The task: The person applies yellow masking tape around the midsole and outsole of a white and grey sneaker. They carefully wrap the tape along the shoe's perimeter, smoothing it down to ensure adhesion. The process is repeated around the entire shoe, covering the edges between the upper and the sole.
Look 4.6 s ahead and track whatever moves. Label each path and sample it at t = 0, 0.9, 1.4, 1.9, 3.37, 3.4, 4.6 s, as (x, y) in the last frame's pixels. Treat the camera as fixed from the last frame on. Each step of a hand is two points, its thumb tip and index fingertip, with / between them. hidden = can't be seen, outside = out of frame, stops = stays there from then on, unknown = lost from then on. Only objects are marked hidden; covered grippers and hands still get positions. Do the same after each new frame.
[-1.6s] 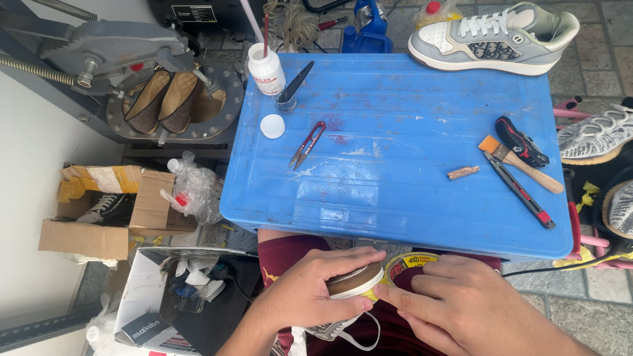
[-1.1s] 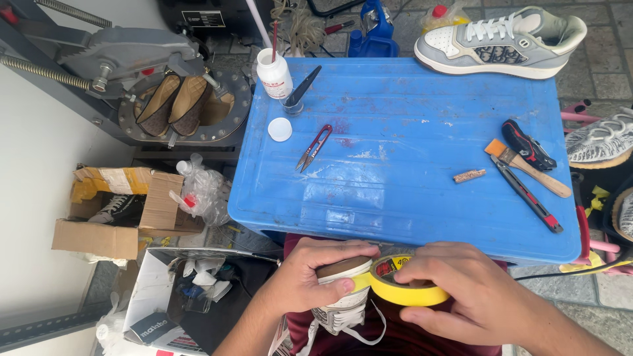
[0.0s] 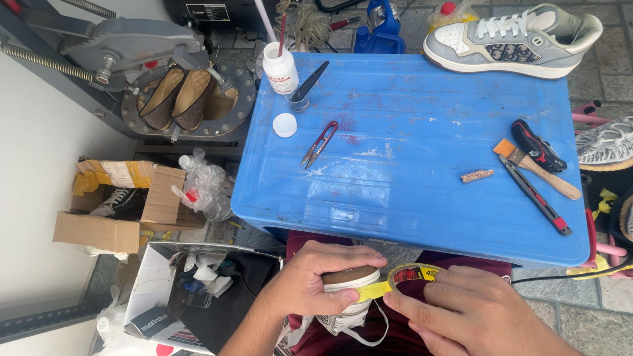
white and grey sneaker with brown sole: (345, 301) (343, 303) (346, 295) (333, 291) stops
roll of yellow masking tape: (420, 287) (413, 286) (402, 288) (381, 295) (383, 289) (383, 289) (378, 291)
left hand: (354, 299)/(378, 260) (353, 299)/(378, 260) (345, 280)/(365, 247) (326, 274)/(346, 250) (325, 272)/(345, 252) (325, 272)/(345, 252) (318, 263)/(334, 249)
right hand: (424, 327)/(393, 294) (407, 323)/(376, 288) (392, 318)/(395, 280) (374, 323)/(362, 285) (375, 309)/(351, 271) (374, 308)/(351, 271) (364, 307)/(347, 273)

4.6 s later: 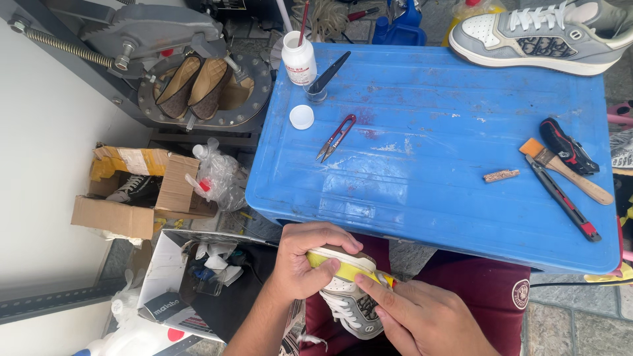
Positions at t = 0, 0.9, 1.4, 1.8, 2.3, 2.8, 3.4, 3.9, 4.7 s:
white and grey sneaker with brown sole: (348, 292) (348, 291) (347, 291) (348, 292) (346, 289) (345, 290) (345, 291) (344, 291) (418, 198)
roll of yellow masking tape: (396, 294) (393, 294) (393, 294) (393, 292) (387, 294) (393, 289) (394, 290) (394, 288) (477, 194)
left hand: (334, 262)/(351, 249) (329, 265)/(346, 250) (329, 265)/(346, 250) (331, 263)/(348, 250) (329, 268)/(339, 243) (333, 269)/(342, 250) (330, 270)/(341, 251) (330, 265)/(339, 250) (368, 175)/(369, 167)
right hand: (381, 310)/(364, 274) (376, 307)/(358, 270) (379, 310)/(356, 269) (381, 307)/(358, 266) (380, 315)/(363, 272) (376, 315)/(357, 270) (372, 314)/(358, 269) (373, 314)/(354, 270) (437, 228)/(414, 188)

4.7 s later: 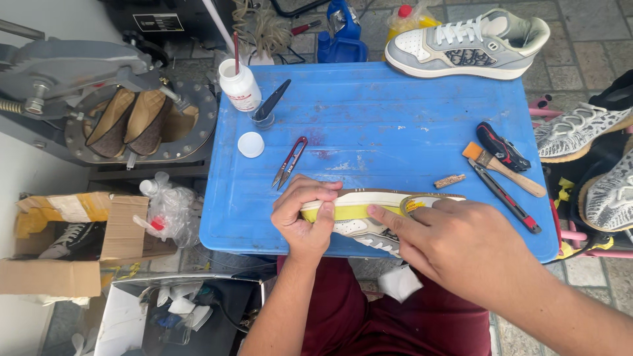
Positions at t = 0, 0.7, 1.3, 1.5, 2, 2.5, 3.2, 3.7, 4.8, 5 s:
white and grey sneaker with brown sole: (381, 218) (390, 228) (390, 223) stops
roll of yellow masking tape: (433, 211) (423, 247) (422, 237) (424, 237) (428, 237) (436, 240) (438, 242) (436, 244) (428, 251) (436, 250)
left hand: (331, 200)/(331, 192) (343, 236)/(344, 214) (342, 230)/(344, 216) (340, 231)/(343, 216) (341, 230)/(342, 216) (343, 233)/(343, 219) (342, 233)/(342, 219) (339, 234)/(343, 218) (346, 232)/(349, 210) (347, 235)/(350, 211)
right hand: (401, 246)/(375, 209) (389, 283)/(371, 242) (390, 270)/(370, 232) (391, 270)/(376, 236) (392, 275)/(375, 234) (410, 267)/(371, 234) (414, 272)/(376, 232) (407, 277)/(379, 238) (401, 284)/(381, 250) (400, 281)/(383, 242)

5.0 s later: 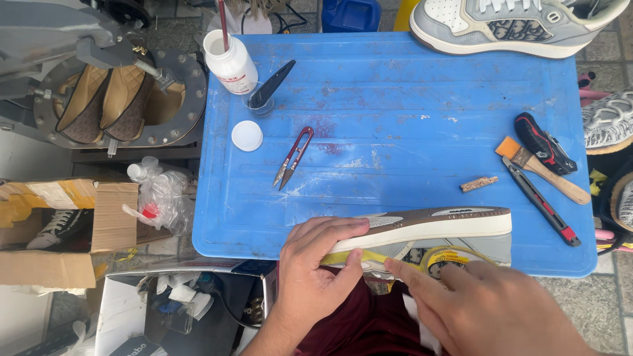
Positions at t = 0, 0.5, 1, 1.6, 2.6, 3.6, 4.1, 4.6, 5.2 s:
roll of yellow masking tape: (460, 271) (462, 269) (464, 271) (468, 273) (472, 274) (464, 269) (464, 261) (466, 287) (487, 278)
left hand: (357, 254)/(361, 228) (355, 252)/(361, 229) (356, 252)/(362, 229) (356, 254)/(362, 229) (356, 254)/(362, 229) (366, 249)/(367, 226) (359, 251)/(369, 218) (374, 260)/(378, 230) (370, 259)/(374, 232)
right hand: (415, 303)/(396, 257) (437, 294)/(401, 248) (436, 298)/(401, 245) (438, 295)/(401, 248) (439, 293)/(402, 253) (426, 287)/(391, 248) (420, 288)/(395, 246) (430, 315)/(410, 276) (456, 301)/(413, 257)

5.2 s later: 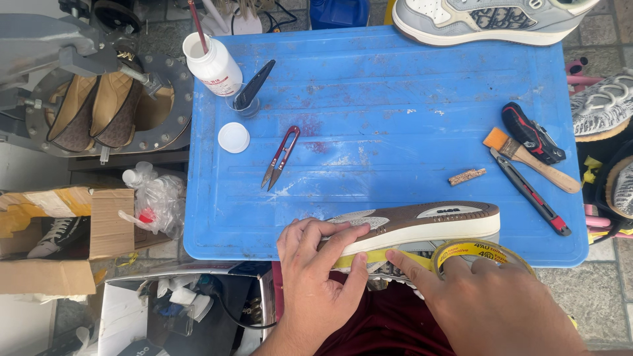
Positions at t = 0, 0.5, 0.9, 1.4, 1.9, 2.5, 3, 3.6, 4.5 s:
roll of yellow masking tape: (482, 271) (483, 274) (477, 272) (477, 270) (478, 269) (473, 267) (496, 282) (514, 276) (517, 267)
left hand: (362, 256)/(364, 228) (362, 257)/(366, 230) (362, 257)/(366, 231) (362, 258)/(366, 229) (372, 257)/(372, 224) (377, 256)/(371, 227) stops
right hand: (450, 295)/(408, 252) (448, 297)/(409, 251) (450, 297)/(406, 252) (451, 295)/(408, 252) (432, 307)/(403, 259) (425, 304)/(400, 261) (462, 306)/(425, 258) (469, 296)/(420, 262) (473, 309)/(423, 257)

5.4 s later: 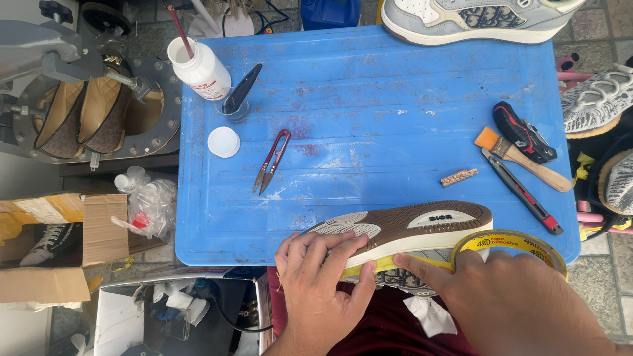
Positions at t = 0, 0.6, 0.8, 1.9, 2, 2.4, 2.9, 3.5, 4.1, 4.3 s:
roll of yellow masking tape: (508, 265) (505, 267) (499, 267) (506, 279) (510, 280) (511, 279) (517, 281) (520, 273) (516, 273) (527, 284)
left hand: (370, 263)/(361, 238) (373, 263)/(361, 237) (381, 259)/(363, 237) (396, 263)/(390, 235) stops
right hand: (464, 298)/(412, 252) (461, 298)/(412, 250) (469, 298)/(411, 254) (478, 327)/(431, 263) (472, 310)/(427, 263) (476, 310)/(430, 257) (466, 300)/(428, 265) (468, 295)/(428, 255) (473, 299)/(429, 258) (472, 295)/(427, 260)

